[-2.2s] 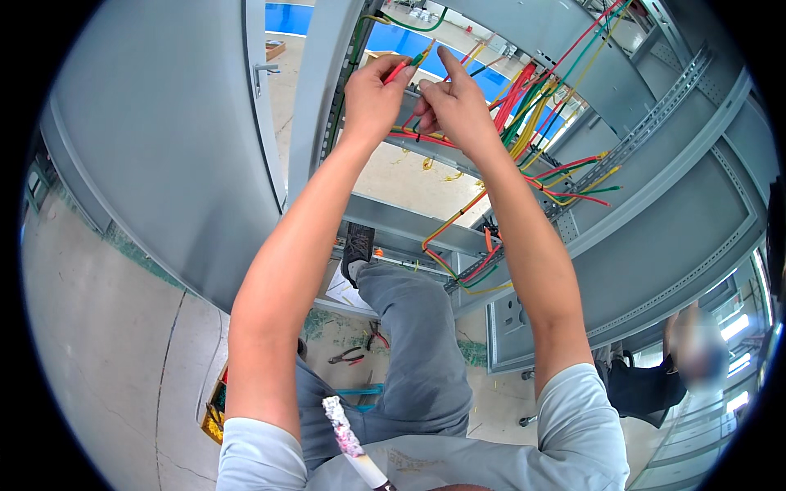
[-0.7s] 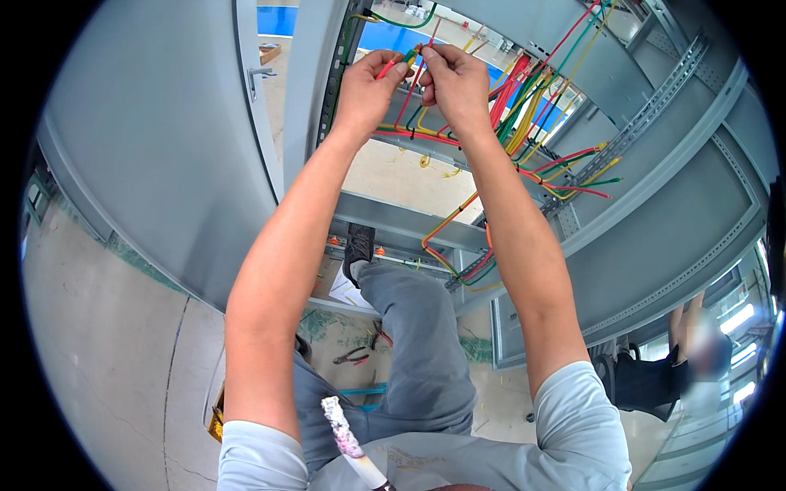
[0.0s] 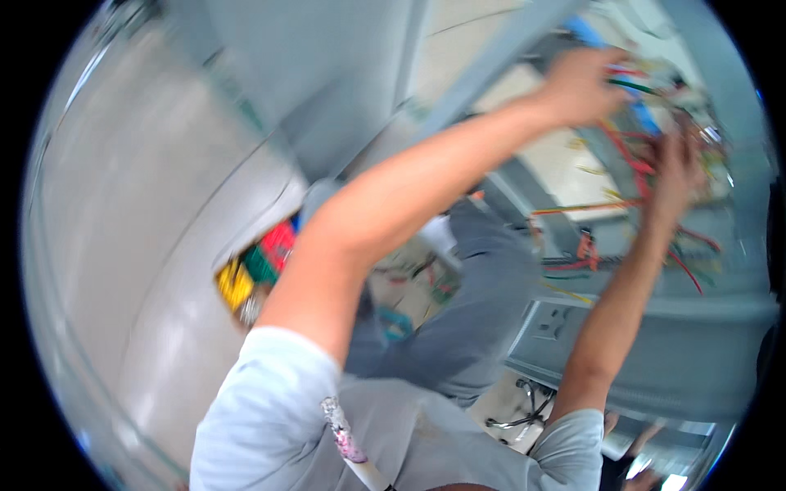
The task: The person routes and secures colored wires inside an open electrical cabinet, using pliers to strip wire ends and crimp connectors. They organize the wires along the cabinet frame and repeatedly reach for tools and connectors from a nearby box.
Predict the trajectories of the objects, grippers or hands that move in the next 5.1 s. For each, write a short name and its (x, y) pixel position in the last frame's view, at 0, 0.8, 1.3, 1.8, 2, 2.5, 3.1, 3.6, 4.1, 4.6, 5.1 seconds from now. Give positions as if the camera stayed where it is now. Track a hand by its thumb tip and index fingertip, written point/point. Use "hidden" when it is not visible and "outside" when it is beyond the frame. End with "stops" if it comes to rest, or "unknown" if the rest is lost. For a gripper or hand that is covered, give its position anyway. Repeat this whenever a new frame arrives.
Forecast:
handful of red insulating sleeves: hidden hidden hidden hidden hidden hidden hidden (276, 253) (381, 252) (431, 284) (454, 262)
red insulating sleeve: hidden hidden hidden hidden hidden hidden hidden hidden hidden (451, 264) (536, 250)
left hand: (631, 103)/(622, 62) (288, 286)/(290, 287) (288, 284)/(289, 287) (280, 272)/(281, 273) (287, 245)/(282, 243) (284, 244)/(281, 234) (278, 233)/(276, 235) (275, 237)/(282, 240) (384, 236)/(386, 242) (438, 260)/(448, 272) (458, 244)/(461, 259)
right hand: (669, 125)/(672, 112) (538, 224)/(534, 221) (559, 224)/(555, 225) (563, 224)/(558, 224) (568, 234)/(565, 233) (543, 230)/(537, 231) (538, 225)/(532, 225) (528, 215)/(523, 214) (405, 247)/(412, 203) (443, 277)/(454, 261) (546, 255)/(537, 250)

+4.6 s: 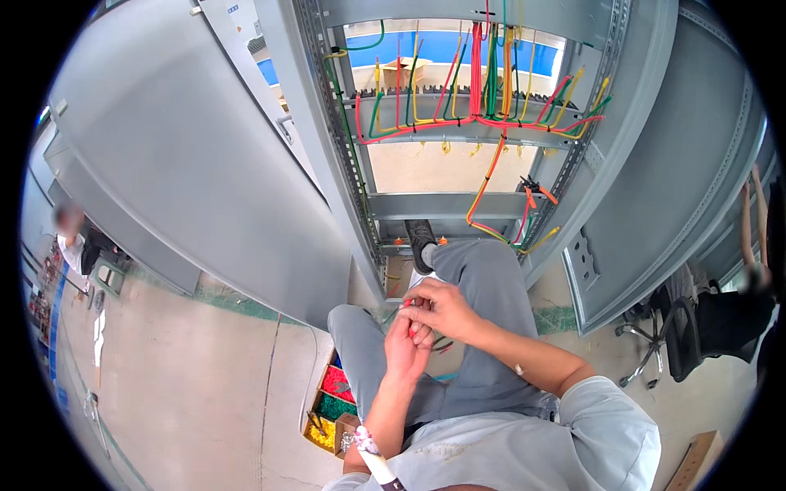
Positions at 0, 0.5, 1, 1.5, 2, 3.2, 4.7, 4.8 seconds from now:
handful of red insulating sleeves: (411, 325) (410, 301) (391, 270) hidden hidden hidden (393, 198) (409, 212)
red insulating sleeve: (407, 303) (448, 246) (449, 201) (423, 146) (379, 86) hidden (360, 102) (360, 102)
left hand: (404, 308)/(415, 310) (404, 288)/(411, 295) (385, 261)/(389, 263) (359, 177)/(371, 174) (366, 105)/(368, 99) (371, 119)/(372, 112) (378, 172)/(396, 164) (396, 183)/(417, 178)
right hand: (406, 314)/(409, 300) (457, 243)/(450, 246) (460, 201)/(444, 189) (429, 145)/(418, 136) (388, 85)/(389, 84) (373, 106)/(379, 102) (403, 198)/(401, 184) (415, 221)/(413, 208)

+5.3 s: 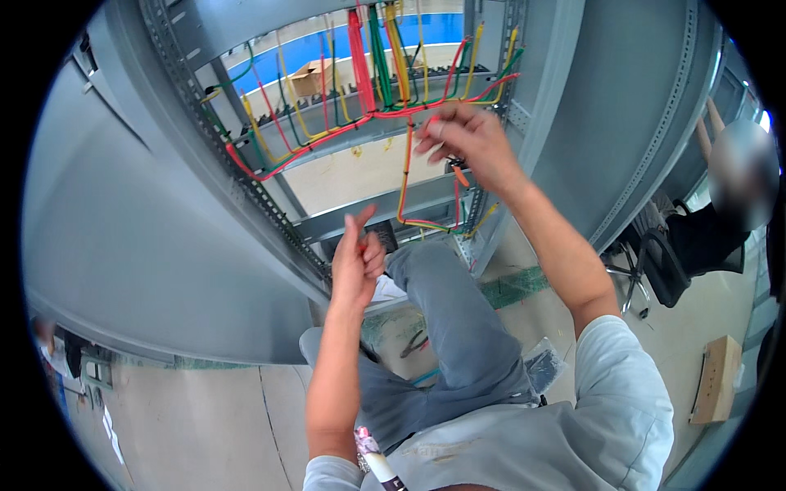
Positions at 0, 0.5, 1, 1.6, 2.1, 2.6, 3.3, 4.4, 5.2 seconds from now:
red insulating sleeve: (436, 122) (477, 32) (473, 33) (471, 38) (467, 50) (463, 44) (463, 44) (463, 44) hidden
left hand: (347, 217)/(376, 208) (363, 301)/(371, 300) (363, 303)/(371, 303) (363, 304)/(371, 303) (364, 304)/(373, 303) (343, 302)/(365, 301) (375, 277)/(388, 266) (364, 313)/(373, 312) (364, 315)/(372, 313)
right hand: (434, 125)/(426, 124) (483, 34)/(475, 25) (478, 30)/(471, 23) (472, 32)/(471, 29) (464, 42)/(473, 39) (470, 54)/(476, 48) (402, 305)/(399, 300) (530, 75)/(527, 65) (522, 80)/(525, 71)

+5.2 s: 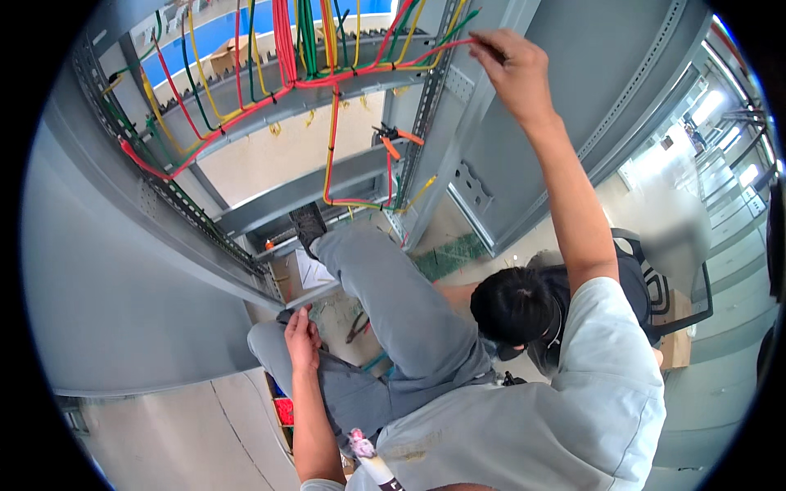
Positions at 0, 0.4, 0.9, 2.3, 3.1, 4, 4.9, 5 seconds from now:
red insulating sleeve: (472, 42) (465, 40) hidden (454, 36) (472, 35) stops
left hand: (303, 310)/(311, 306) (302, 310)/(312, 306) (305, 312)/(315, 308) (304, 310)/(313, 308) (290, 300)/(331, 269) (316, 322)/(329, 316) stops
right hand: (474, 42)/(478, 33) (476, 42)/(476, 37) (474, 40)/(477, 42) (458, 34)/(470, 37) (348, 324)/(334, 308) (400, 136)/(399, 133) (397, 144)/(395, 139) (395, 149)/(393, 144)

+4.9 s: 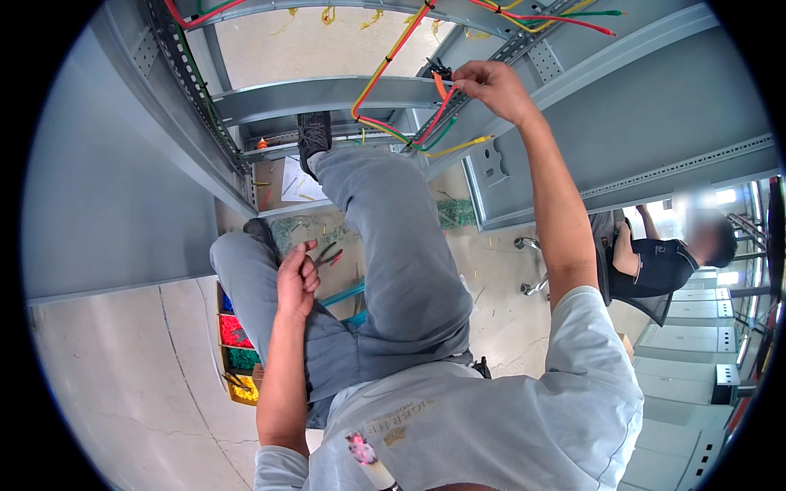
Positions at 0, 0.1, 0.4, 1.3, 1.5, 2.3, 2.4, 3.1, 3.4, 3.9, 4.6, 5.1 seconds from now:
red insulating sleeve: (454, 86) (451, 91) (448, 98) (454, 97) (443, 103) (451, 105) (450, 107) (442, 106) (439, 104) (438, 97) (453, 104) (453, 104)
left hand: (300, 245)/(314, 245) (300, 245)/(315, 245) (300, 245)/(315, 244) (300, 244)/(316, 245) (300, 245)/(316, 244) (300, 244)/(315, 243) (300, 244)/(316, 243) (313, 200)/(322, 196) (414, 129)/(408, 117) (434, 122)/(430, 123) (232, 293)/(229, 281) (246, 310)/(244, 305)
right hand: (461, 85)/(458, 80) (457, 90)/(455, 84) (452, 97)/(451, 92) (446, 103)/(449, 96) (449, 97)/(444, 90) (447, 111)/(450, 107) (447, 115)/(451, 110) (443, 111)/(435, 108) (437, 109)/(431, 106) (432, 106)/(432, 100) (419, 178)/(416, 168) (410, 156)/(412, 151)

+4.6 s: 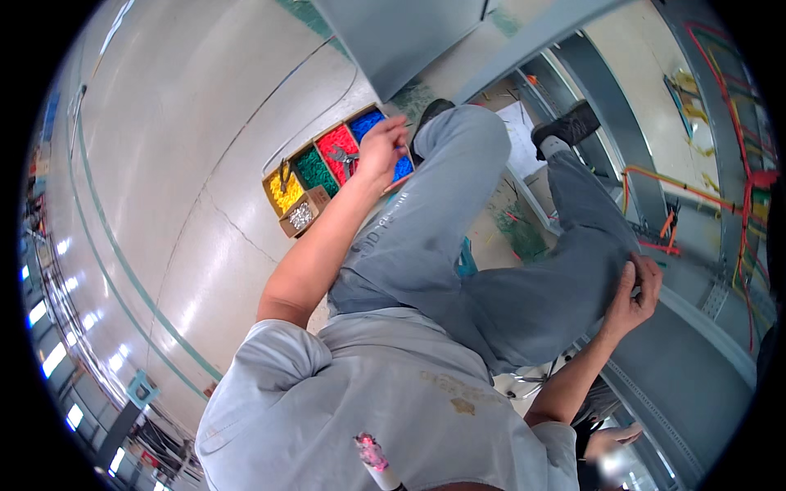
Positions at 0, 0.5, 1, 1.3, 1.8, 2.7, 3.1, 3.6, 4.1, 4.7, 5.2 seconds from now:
large red-handled crimping pliers: (349, 160) (349, 160) (350, 164) (349, 164) (344, 153) (593, 172) (593, 172) (601, 183) (581, 180) (597, 157) (622, 220)
small cardboard box of metal lugs: (305, 212) (305, 212) (305, 212) (305, 212) (305, 212) (307, 215) (325, 191) (344, 187) (351, 179) (346, 171) (345, 170)
left hand: (403, 132)/(410, 122) (366, 147)/(367, 142) (359, 186)/(348, 191) (360, 189)/(353, 194) (356, 188)/(352, 190) (334, 203)/(322, 212) (360, 174)/(351, 182) (341, 181)/(334, 182) (346, 181)/(341, 185) (338, 174)/(336, 167) (331, 173)/(329, 171)
right hand: (631, 263)/(636, 255) (640, 245)/(641, 243) (651, 257)/(651, 257) (651, 261)/(650, 261) (594, 222)/(604, 196) (626, 202)/(605, 173) (621, 207)/(601, 182) (618, 215)/(602, 184) (592, 205)/(579, 190) (566, 182)/(556, 188) (577, 221)/(563, 214)

